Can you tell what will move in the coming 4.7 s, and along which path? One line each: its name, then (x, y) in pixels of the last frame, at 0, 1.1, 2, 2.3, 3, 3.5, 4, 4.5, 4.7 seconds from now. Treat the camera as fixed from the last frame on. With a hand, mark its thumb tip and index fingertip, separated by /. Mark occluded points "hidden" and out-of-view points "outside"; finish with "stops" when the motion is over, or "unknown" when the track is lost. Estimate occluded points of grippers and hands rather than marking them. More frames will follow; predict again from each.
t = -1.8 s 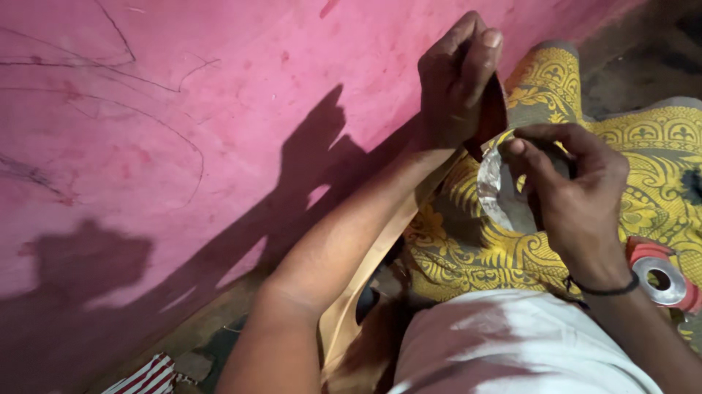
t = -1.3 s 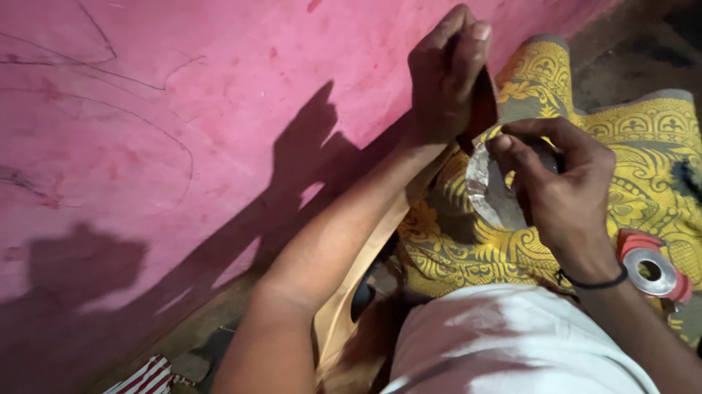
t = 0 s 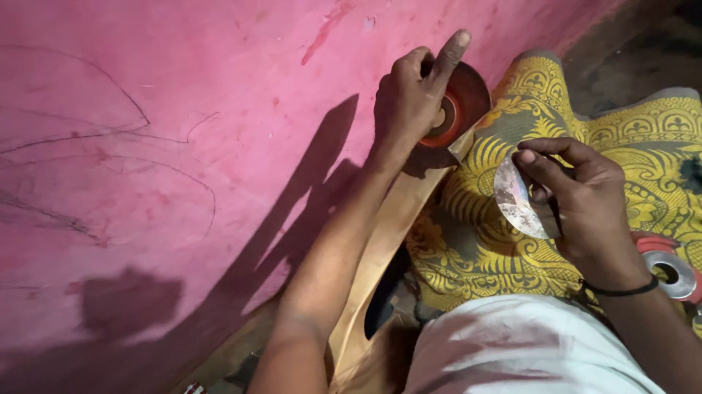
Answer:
thin worn silver disc: (537, 193) (500, 196) (490, 190) (492, 188) (490, 184) (492, 187) (491, 182) stops
left hand: (461, 43)/(430, 92) (472, 60)/(441, 83) (493, 80)/(432, 74) (495, 86)/(431, 74) (483, 77)/(435, 69) (484, 80)/(438, 77) stops
right hand: (527, 159)/(524, 149) (486, 171)/(490, 155) (478, 162)/(483, 149) (479, 160)/(484, 147) (482, 154)/(485, 145) (479, 153)/(486, 146) (478, 150)/(486, 141) (487, 150)/(492, 141) (484, 148)/(491, 138)

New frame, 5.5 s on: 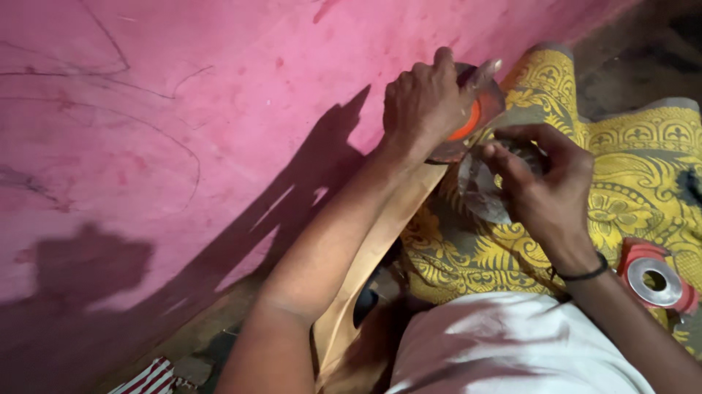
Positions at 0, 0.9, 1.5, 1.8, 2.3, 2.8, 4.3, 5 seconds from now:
right hand: (495, 148)/(497, 137) (482, 141)/(488, 130) (486, 144)/(494, 132) (489, 145)/(493, 137) (483, 144)/(490, 132) (495, 149)/(500, 140) (496, 158)/(509, 152) (489, 147)/(499, 138)

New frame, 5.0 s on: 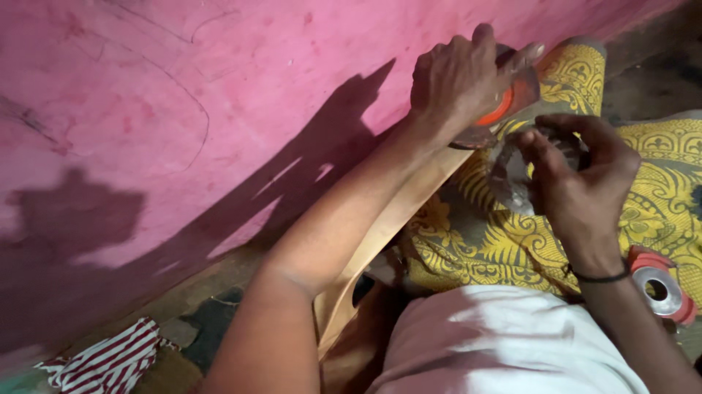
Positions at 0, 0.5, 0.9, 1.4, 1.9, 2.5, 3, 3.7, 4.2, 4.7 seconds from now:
thin worn silver disc: (533, 170) (536, 164) (529, 165) (542, 174) (532, 162) (541, 164) (536, 158) (537, 159) (535, 160) (527, 152)
left hand: (534, 54)/(478, 51) (525, 56)/(476, 41) (529, 60)/(475, 46) (537, 65)/(483, 43) (538, 58)/(480, 40) (538, 53)/(481, 45) (535, 52)/(476, 41) (538, 50)/(480, 34) (534, 51)/(474, 38) (532, 45)/(470, 33)
right hand: (527, 133)/(538, 126) (531, 131)/(539, 126) (527, 132)/(535, 125) (539, 136)/(548, 128) (531, 131)/(534, 125) (537, 129)/(546, 121) (533, 122)/(538, 112) (534, 124)/(542, 112) (534, 124)/(541, 115) (525, 117)/(532, 108)

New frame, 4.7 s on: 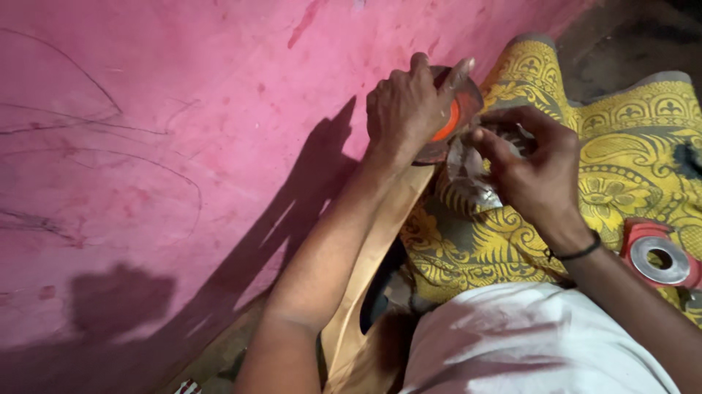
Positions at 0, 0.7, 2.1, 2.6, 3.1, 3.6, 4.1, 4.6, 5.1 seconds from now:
thin worn silver disc: (490, 165) (490, 168) (501, 172) (501, 171) (496, 170) (503, 174) (493, 167) (495, 175) (485, 167)
right hand: (478, 135)/(485, 124) (481, 137)/(484, 129) (490, 138)/(495, 129) (493, 141)/(498, 133) (487, 138)/(492, 130) (495, 143)/(499, 137) (483, 136)/(489, 125) (486, 139)/(488, 131) (473, 134)/(479, 125)

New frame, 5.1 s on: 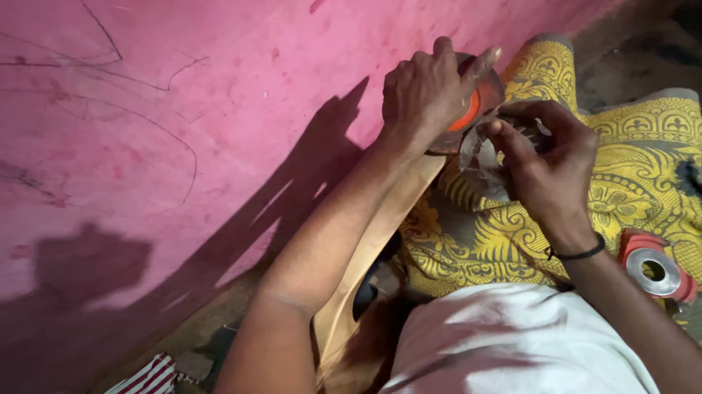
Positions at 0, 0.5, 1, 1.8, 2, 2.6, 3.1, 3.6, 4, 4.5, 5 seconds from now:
thin worn silver disc: (503, 158) (509, 165) (505, 158) (511, 163) (510, 159) (517, 165) (509, 154) (516, 168) (513, 161) (501, 153) (506, 165)
right hand: (496, 122)/(502, 114) (504, 131)/(508, 125) (500, 126)/(505, 118) (507, 125)/(510, 114) (507, 130)/(511, 123) (515, 131)/(516, 125) (505, 121)/(509, 115) (509, 129)/(513, 122) (509, 124)/(513, 115) (494, 113)/(500, 109) (500, 131)/(503, 126)

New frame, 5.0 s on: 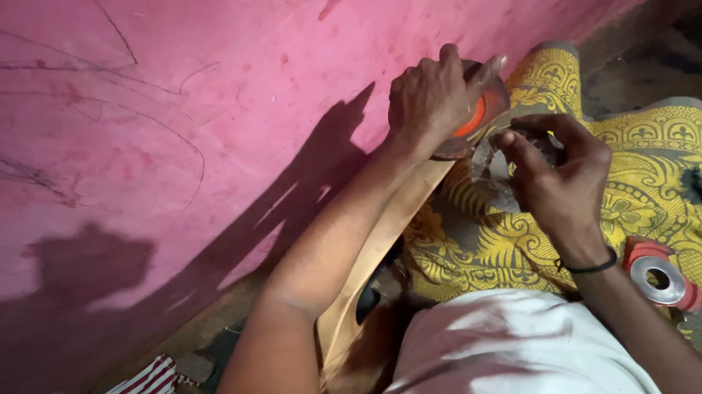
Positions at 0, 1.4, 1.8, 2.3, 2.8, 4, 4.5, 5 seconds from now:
thin worn silver disc: (514, 170) (516, 170) (516, 165) (511, 164) (516, 170) (536, 193) (505, 190) (502, 186)
right hand: (510, 136)/(512, 131) (512, 136)/(514, 128) (511, 130)/(512, 121) (507, 127)/(511, 118) (512, 134)/(515, 126) (527, 164)/(531, 150) (492, 158)/(500, 144) (488, 156)/(493, 145)

